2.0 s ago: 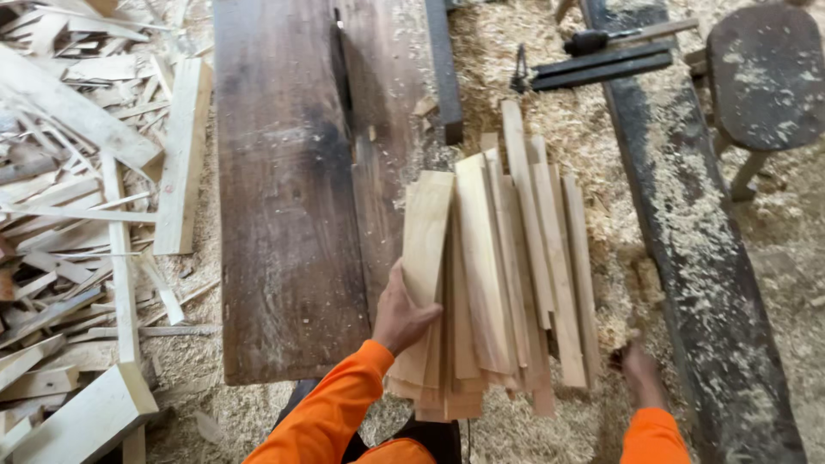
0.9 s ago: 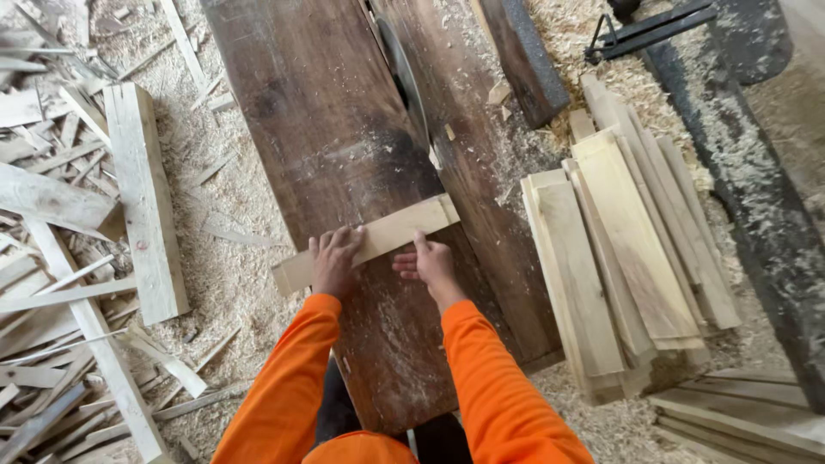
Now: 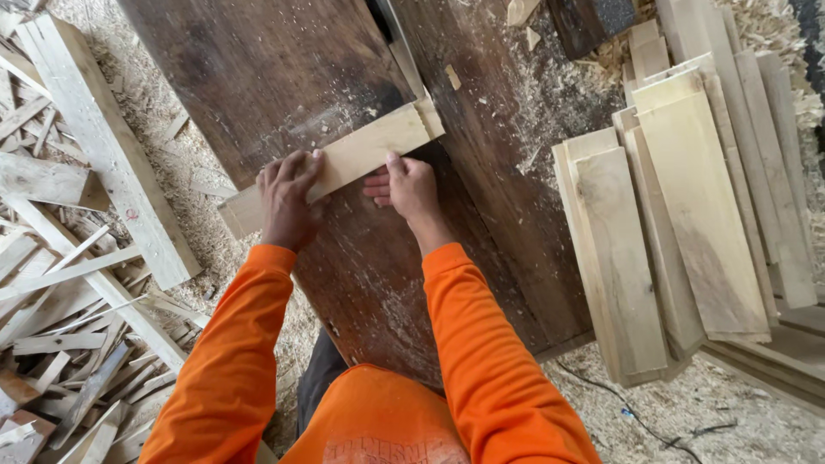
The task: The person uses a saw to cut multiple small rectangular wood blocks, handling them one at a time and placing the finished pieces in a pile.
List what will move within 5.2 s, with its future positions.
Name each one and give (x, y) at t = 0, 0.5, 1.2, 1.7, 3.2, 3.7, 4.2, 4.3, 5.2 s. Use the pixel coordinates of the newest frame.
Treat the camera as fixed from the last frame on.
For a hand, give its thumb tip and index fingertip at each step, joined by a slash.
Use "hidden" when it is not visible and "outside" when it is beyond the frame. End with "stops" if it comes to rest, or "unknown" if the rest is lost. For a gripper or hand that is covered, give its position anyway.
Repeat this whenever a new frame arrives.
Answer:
pale wood board with notched end: (335, 168) (332, 163) (327, 159) (320, 153) (362, 212) (344, 179) (340, 172) (340, 172) (331, 161)
left hand: (326, 198)/(321, 152) (324, 194)/(319, 148) (320, 190)/(315, 142) (313, 184)/(307, 137) (359, 237)/(340, 193) (342, 208)/(324, 161) (338, 202)/(321, 153) (338, 201)/(320, 153) (330, 189)/(312, 140)
right hand: (392, 151)/(379, 171) (390, 146)/(376, 167) (387, 140)/(374, 162) (379, 133)/(367, 155) (408, 196)/(397, 218) (394, 162)/(382, 187) (392, 156)/(379, 181) (391, 155)/(379, 180) (382, 140)/(370, 168)

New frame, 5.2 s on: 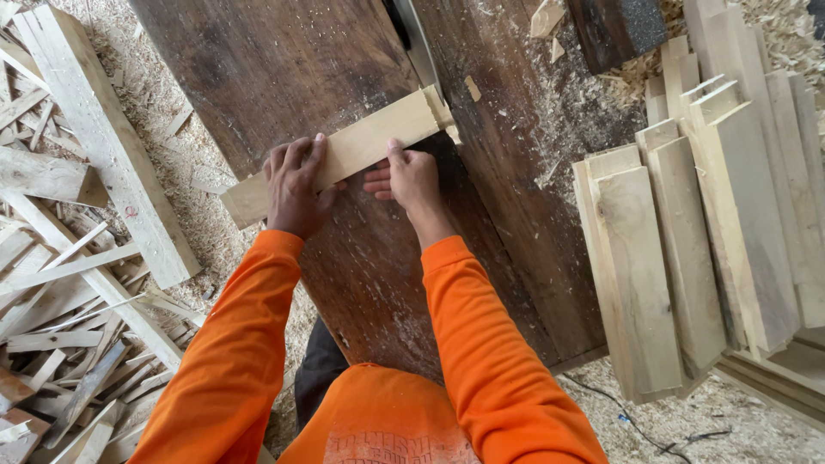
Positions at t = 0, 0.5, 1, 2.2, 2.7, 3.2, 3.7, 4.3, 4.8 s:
pale wood board with notched end: (339, 156) (333, 146) (318, 179) (432, 352) stops
pale wood board with notched end: (638, 277) (638, 277) (638, 277) (370, 205) (365, 178) (362, 174) (360, 174) (360, 166) (355, 158)
left hand: (338, 185)/(321, 135) (335, 177)/(316, 126) (320, 204)/(307, 162) (347, 239)/(338, 194) (337, 215)/(327, 169) (334, 212)/(322, 164) (334, 212)/(323, 165) (331, 205)/(320, 158) (329, 199)/(317, 151)
right hand: (393, 137)/(379, 165) (389, 128)/(375, 155) (445, 191)/(448, 187) (432, 188)/(418, 210) (419, 160)/(405, 186) (418, 155)/(404, 181) (416, 152)/(403, 181) (413, 144)/(401, 174) (408, 135)/(398, 167)

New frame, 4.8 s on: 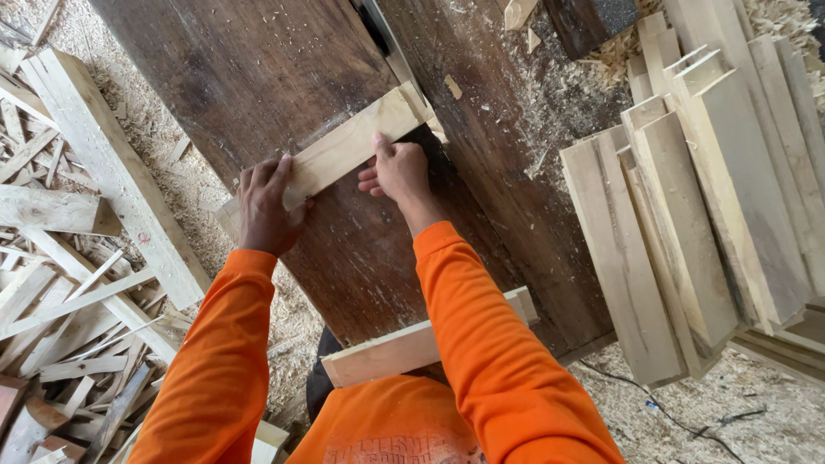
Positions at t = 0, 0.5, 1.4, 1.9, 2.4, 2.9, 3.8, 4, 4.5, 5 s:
pale wood board with notched end: (326, 160) (321, 156) (345, 224) (341, 182) (341, 179) (342, 182) (331, 164) (329, 158) (369, 300) hidden
pale wood board with dark grain streak: (620, 260) (620, 260) (620, 260) (620, 260) (620, 260) (620, 260) (620, 260) (620, 260) (620, 260) (582, 461)
left hand: (307, 204)/(288, 157) (300, 198)/(283, 152) (336, 253)/(326, 213) (336, 217)/(325, 177) (334, 213)/(323, 174) (336, 216)/(324, 177) (327, 200)/(313, 160) (327, 195)/(312, 154) (369, 326)/(349, 285) outside/(425, 441)
right hand: (376, 131)/(371, 164) (373, 123)/(368, 157) (396, 202)/(390, 227) (396, 161)/(386, 182) (394, 156)/(384, 177) (394, 157)/(383, 180) (384, 135)/(375, 164) (381, 128)/(373, 157) (584, 260)/(631, 252) outside/(602, 455)

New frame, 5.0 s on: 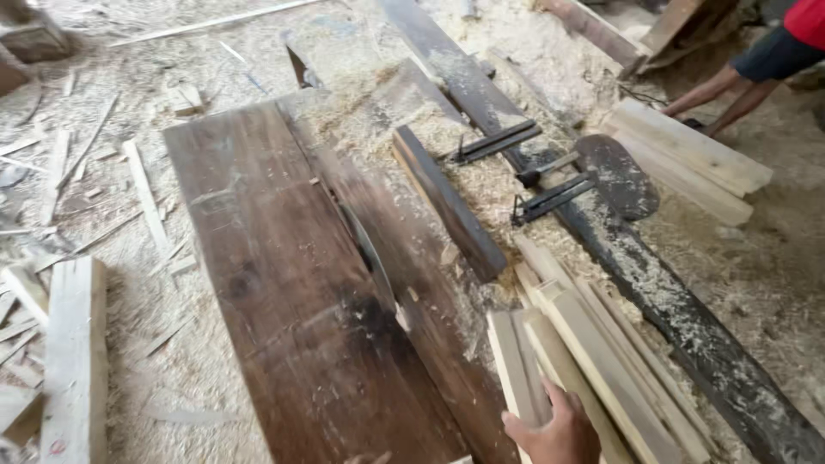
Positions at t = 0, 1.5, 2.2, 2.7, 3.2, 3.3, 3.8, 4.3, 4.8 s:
pale wood board with dark grain streak: (521, 374) (352, 216) (350, 212) (350, 210) (350, 206) (350, 205) (346, 198) (339, 195) (357, 226)
left hand: (408, 452)/(398, 402) (337, 247)/(324, 211) (336, 244)/(322, 210) (337, 242)/(322, 209) (335, 240)/(321, 206) (336, 239)/(321, 205) (333, 232)/(317, 198) (331, 231)/(311, 197) (335, 262)/(327, 225)
right hand: (506, 401)/(535, 369) (386, 206)/(378, 228) (384, 202)/(376, 224) (384, 200)/(376, 223) (383, 195)/(375, 218) (382, 194)/(374, 217) (377, 188)/(371, 210) (366, 181)/(367, 202) (345, 234)/(348, 223)

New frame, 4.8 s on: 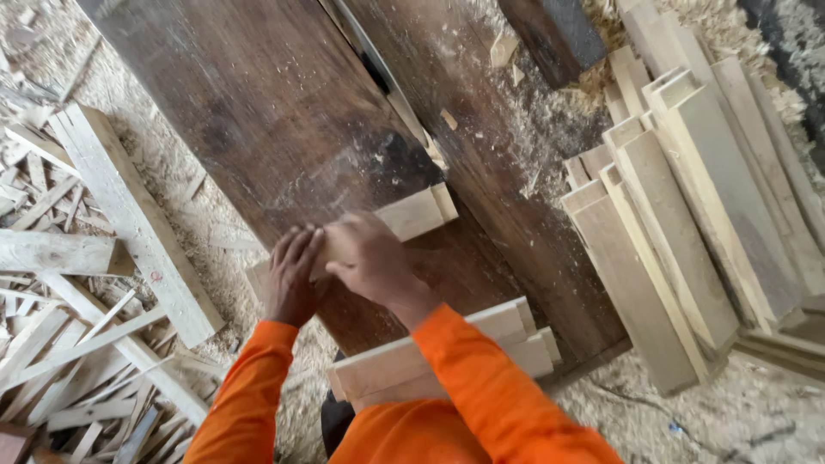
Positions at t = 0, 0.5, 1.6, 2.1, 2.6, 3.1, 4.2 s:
pale wood board with dark grain streak: (355, 240) (350, 218) (342, 205) (336, 202) (375, 262) (443, 393) (441, 380)
yellowish wood board with gray patch: (735, 201) (735, 201) (735, 201) (735, 201) (735, 201) (732, 242) (368, 242)
left hand: (333, 274)/(316, 231) (335, 256)/(328, 219) (329, 245)/(319, 209) (326, 239)/(316, 204) (359, 306)/(353, 274) (446, 444)/(431, 387) (343, 284)/(331, 245)
right hand: (340, 249)/(342, 234) (400, 197)/(391, 218) (392, 180)/(383, 204) (387, 174)/(379, 199) (574, 231)/(588, 227) (711, 282)/(787, 262) (414, 223)/(404, 244)

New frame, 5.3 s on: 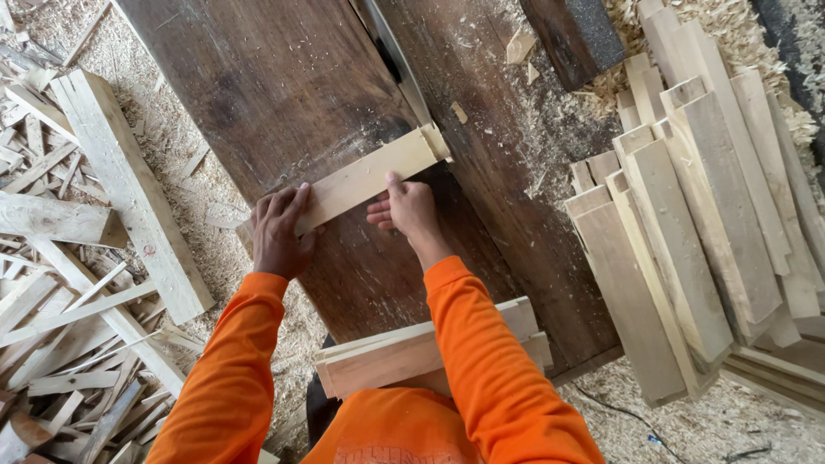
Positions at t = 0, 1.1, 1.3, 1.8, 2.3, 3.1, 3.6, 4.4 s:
yellowish wood board with gray patch: (344, 191) (336, 177) (335, 175) (361, 233) (357, 204) (352, 197) (349, 191) (341, 178)
left hand: (317, 229)/(306, 184) (313, 219)/(297, 174) (315, 221)/(296, 175) (335, 262)/(320, 210) (342, 239)/(328, 197) (339, 234)/(324, 189) (335, 227)/(322, 184) (331, 214)/(313, 168)
right hand: (392, 171)/(381, 197) (383, 156)/(374, 182) (380, 152)/(372, 180) (347, 236)/(343, 211) (409, 184)/(400, 208) (401, 175)/(392, 196) (396, 172)/(389, 194) (389, 155)/(383, 178)

